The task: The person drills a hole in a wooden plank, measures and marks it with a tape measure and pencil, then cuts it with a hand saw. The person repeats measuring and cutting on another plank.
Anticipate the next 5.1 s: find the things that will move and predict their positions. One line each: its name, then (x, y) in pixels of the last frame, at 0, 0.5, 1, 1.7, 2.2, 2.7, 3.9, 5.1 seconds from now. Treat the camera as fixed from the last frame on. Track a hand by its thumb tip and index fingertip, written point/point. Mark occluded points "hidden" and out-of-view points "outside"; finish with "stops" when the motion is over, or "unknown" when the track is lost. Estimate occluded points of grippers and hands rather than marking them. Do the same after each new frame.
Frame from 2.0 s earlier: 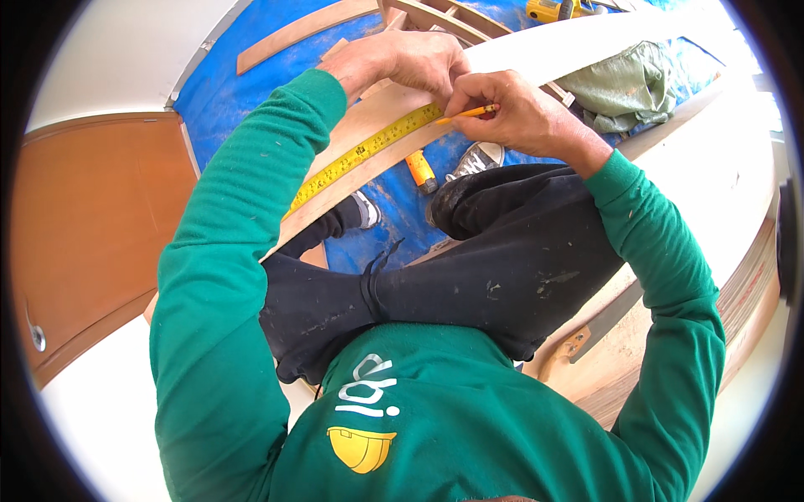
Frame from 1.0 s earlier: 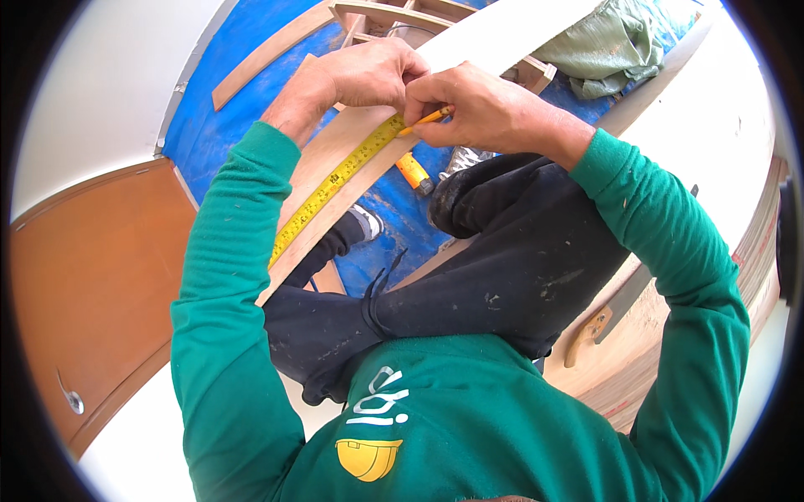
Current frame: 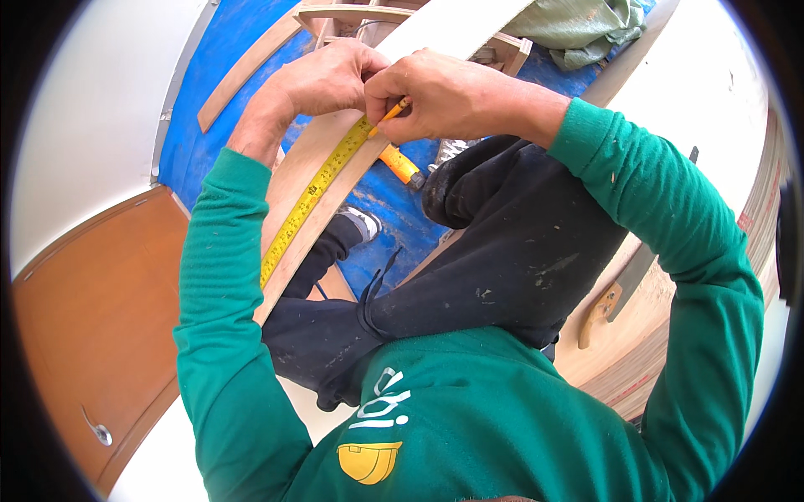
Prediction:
long pale wooden plank: (404, 41) (391, 116) (361, 100) (414, 234) (394, 52) (343, 104) (308, 111) (304, 114)
red tape measure with yellow blade: (319, 186) (323, 181) (373, 146) (548, 370) (635, 319) (648, 309) stops
yellow pencil: (391, 115) (399, 72) (470, 96) (639, 199) (627, 282) (623, 299) hidden (340, 184)
hand saw with wooden handle: (634, 271) (634, 271) (634, 271) (634, 271) (634, 271) (639, 276) (283, 182) (279, 176)
left hand: (382, 114)/(394, 97) (384, 111)/(387, 96) (346, 165)/(341, 156) (260, 374)/(253, 406) (270, 206)/(247, 171) (298, 154)/(284, 156) (246, 138)/(215, 123) (247, 144)/(215, 119)
right hand: (387, 131)/(387, 122) (385, 100)/(377, 99) (396, 129)/(391, 98) (566, 257)/(586, 252) (655, 274)/(653, 282) (586, 298)/(611, 295) (339, 212)/(343, 228) (329, 200)/(331, 212)

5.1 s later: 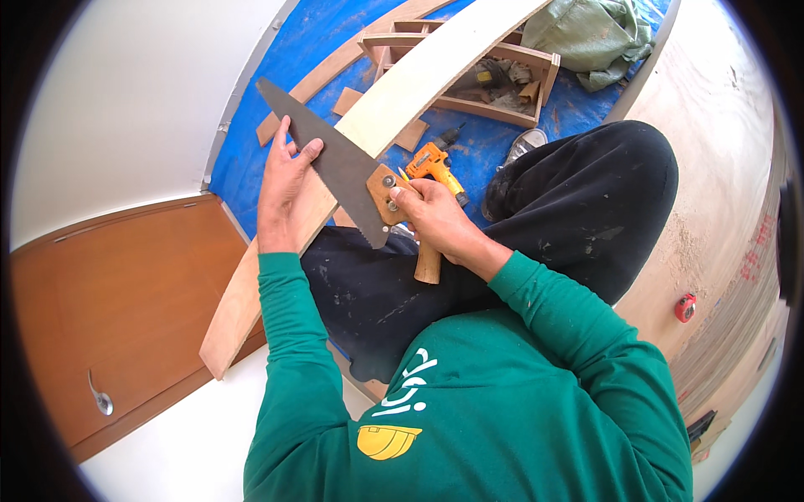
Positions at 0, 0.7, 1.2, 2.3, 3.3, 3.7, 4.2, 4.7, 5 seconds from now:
yellow pencil: (406, 178) (405, 175) (406, 176) (404, 175) (430, 140) (375, 117) (378, 144) (377, 144) (377, 117)
left hand: (321, 140)/(288, 119) (323, 139)/(290, 118) (323, 137)/(293, 116) (343, 161)/(320, 121) (345, 161)/(319, 121) (346, 161)/(318, 122) stops
right hand: (396, 190)/(394, 206) (393, 189)/(397, 205) (396, 190)/(396, 205) (393, 190)/(394, 205) (423, 172)/(419, 161) (386, 150)/(376, 132) (377, 175)/(377, 163) (377, 177)/(376, 165) (397, 152)/(385, 132)

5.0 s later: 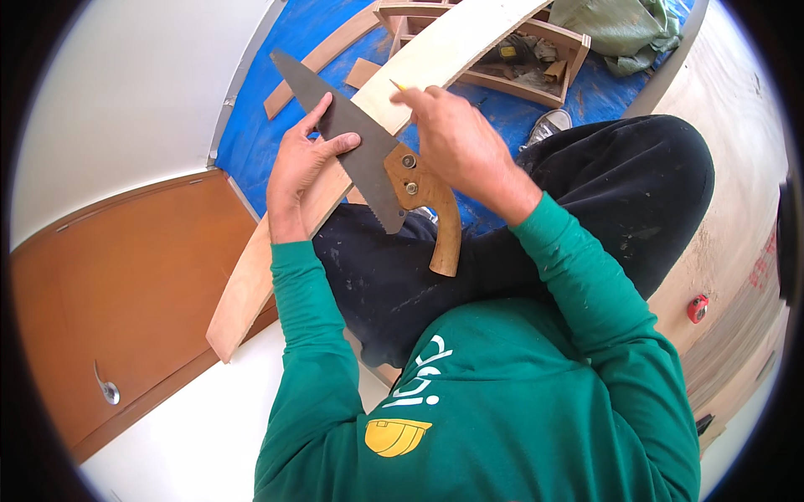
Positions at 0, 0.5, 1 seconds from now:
long pale wooden plank: (383, 100) (414, 64) (393, 92)
yellow pencil: (398, 88) (420, 98) (446, 111)
left hand: (361, 140)/(330, 98) (363, 139)/(335, 96) (351, 124)/(327, 91)
right hand: (420, 127)/(407, 105) (369, 104)/(370, 101) (465, 128)/(457, 111)

